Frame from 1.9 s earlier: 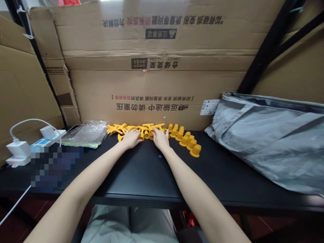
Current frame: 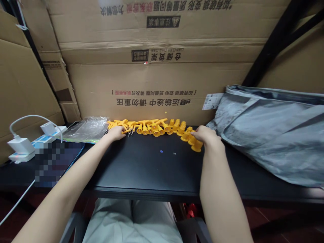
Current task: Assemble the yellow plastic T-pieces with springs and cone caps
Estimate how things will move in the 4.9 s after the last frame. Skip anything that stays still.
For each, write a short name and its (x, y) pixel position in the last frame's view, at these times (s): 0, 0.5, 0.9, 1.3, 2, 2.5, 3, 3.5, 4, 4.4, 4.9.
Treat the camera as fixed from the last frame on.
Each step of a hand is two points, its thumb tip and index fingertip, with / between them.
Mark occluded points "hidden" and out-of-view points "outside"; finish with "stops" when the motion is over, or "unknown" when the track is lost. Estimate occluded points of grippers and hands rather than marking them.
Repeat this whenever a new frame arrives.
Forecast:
yellow cone cap: (197, 145) (176, 143) (160, 142) (152, 140) (141, 126) (136, 125) (131, 124) (137, 124) (139, 130) stops
yellow T-piece with metal spiral: (126, 132) (126, 132) (124, 134) (123, 132) (122, 131) (119, 129) (120, 131) (116, 136) (119, 134) (125, 132) (124, 132)
left hand: (124, 135)/(125, 133) (123, 137)/(123, 134) (120, 139)/(120, 137) (124, 135)/(122, 132) (122, 133)/(124, 128) (120, 131)/(122, 125) (120, 133)/(120, 129) (117, 129)/(118, 126) (122, 131)/(122, 128) (126, 136)/(127, 130) (124, 135)/(125, 129)

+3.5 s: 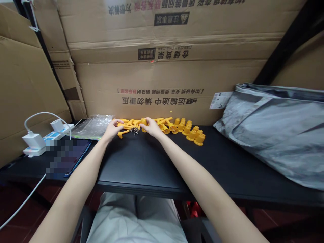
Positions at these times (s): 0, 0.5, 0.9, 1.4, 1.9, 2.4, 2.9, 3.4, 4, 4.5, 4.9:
yellow cone cap: (143, 122) (144, 128) (144, 129) (144, 129) (144, 130) (144, 130) (144, 129) (145, 129) (145, 129) (144, 129) (148, 121)
yellow T-piece with metal spiral: (122, 134) (125, 132) (131, 130) (130, 130) (129, 130) (129, 130) (129, 129) (130, 130) (130, 130) (130, 130) (134, 121)
left hand: (123, 127)/(123, 124) (127, 129)/(127, 126) (131, 134)/(132, 128) (129, 133)/(130, 127) (130, 133)/(131, 127) (132, 133)/(130, 129) (133, 133)/(130, 129) (133, 133)/(131, 128) (133, 134)/(131, 129) (132, 133)/(130, 129) (133, 132)/(131, 122)
right hand: (140, 124)/(141, 122) (144, 132)/(141, 127) (145, 133)/(138, 127) (145, 129)/(146, 132) (145, 129)/(148, 130) (147, 129)/(145, 129) (146, 129)/(147, 131) (146, 126)/(148, 132) (146, 123)/(148, 134) (146, 128)/(145, 128) (150, 122)/(153, 121)

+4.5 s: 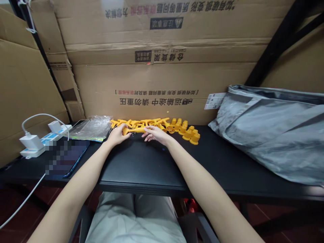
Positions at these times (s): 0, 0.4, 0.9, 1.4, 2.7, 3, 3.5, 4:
yellow cone cap: (141, 130) (145, 122) (164, 122) stops
yellow T-piece with metal spiral: (128, 130) (132, 122) (159, 118) stops
yellow cone cap: (187, 136) (187, 136) (187, 136) (187, 136) hidden (154, 138) (152, 136) (147, 132)
yellow T-piece with metal spiral: hidden hidden hidden hidden (123, 132) (123, 133) (115, 124) (122, 124)
left hand: (130, 134)/(128, 129) (131, 133)/(128, 122) (130, 134)/(131, 126) (130, 134)/(131, 128) (121, 135)/(121, 134) (120, 134)/(120, 134) (118, 128)/(122, 126) (120, 127)/(126, 124)
right hand: (143, 128)/(143, 129) (147, 123)/(150, 121) (165, 126)/(163, 120) (165, 127)/(163, 120) unknown

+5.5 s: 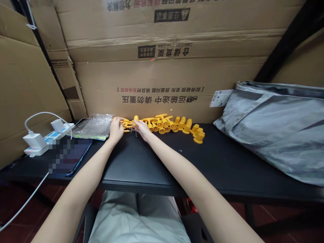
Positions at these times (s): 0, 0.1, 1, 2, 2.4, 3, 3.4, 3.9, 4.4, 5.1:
yellow cone cap: (136, 120) (137, 121) (144, 127) stops
right hand: (133, 119)/(133, 123) (134, 123)/(135, 123) (144, 130)/(140, 125) (148, 133)/(146, 126) (148, 124)/(148, 128) (148, 123)/(150, 132) (146, 128)/(149, 128) (148, 122)/(147, 129) (148, 128)/(145, 123) (148, 125)/(146, 123)

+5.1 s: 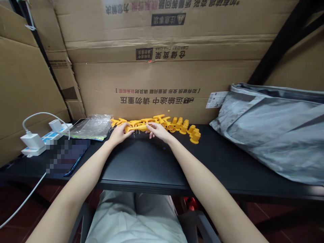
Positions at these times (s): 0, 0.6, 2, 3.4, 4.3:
yellow cone cap: (143, 128) (143, 127) (143, 127) (143, 127) (150, 118)
yellow T-piece with metal spiral: (129, 129) (129, 129) (130, 129) (129, 129) (139, 115)
left hand: (132, 131)/(130, 128) (133, 132)/(130, 128) (134, 133)/(130, 127) (133, 133)/(129, 128) (132, 133)/(130, 121)
right hand: (145, 125)/(143, 124) (145, 127)/(145, 126) (144, 121)/(150, 130) (143, 125)/(147, 130) (148, 119)/(153, 119)

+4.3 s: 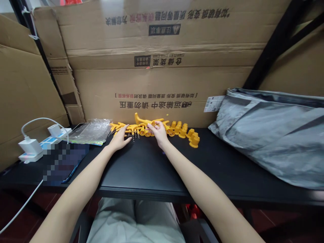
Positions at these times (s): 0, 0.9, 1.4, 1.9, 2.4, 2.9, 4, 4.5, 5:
yellow cone cap: (149, 123) (157, 125) (160, 125) (160, 125) (160, 125) (160, 125) hidden hidden hidden
yellow T-piece with metal spiral: (138, 119) (149, 122) (149, 122) (149, 122) (149, 122) (149, 122) hidden hidden hidden
yellow cone cap: (194, 142) (194, 142) (188, 142) (183, 142) (163, 142) (151, 139) (144, 136) (143, 135) (145, 133)
yellow T-piece with metal spiral: hidden (115, 136) (115, 136) (115, 136) (123, 136) (122, 136) (128, 132) stops
left hand: (131, 138)/(130, 125) (131, 139)/(132, 130) (131, 139)/(132, 131) (131, 139)/(132, 131) (123, 137)/(125, 131) (118, 137)/(120, 136) (128, 135)/(131, 132) (131, 138)/(132, 131) (130, 137)/(130, 131)
right hand: (147, 123)/(152, 124) (152, 135)/(151, 123) unknown

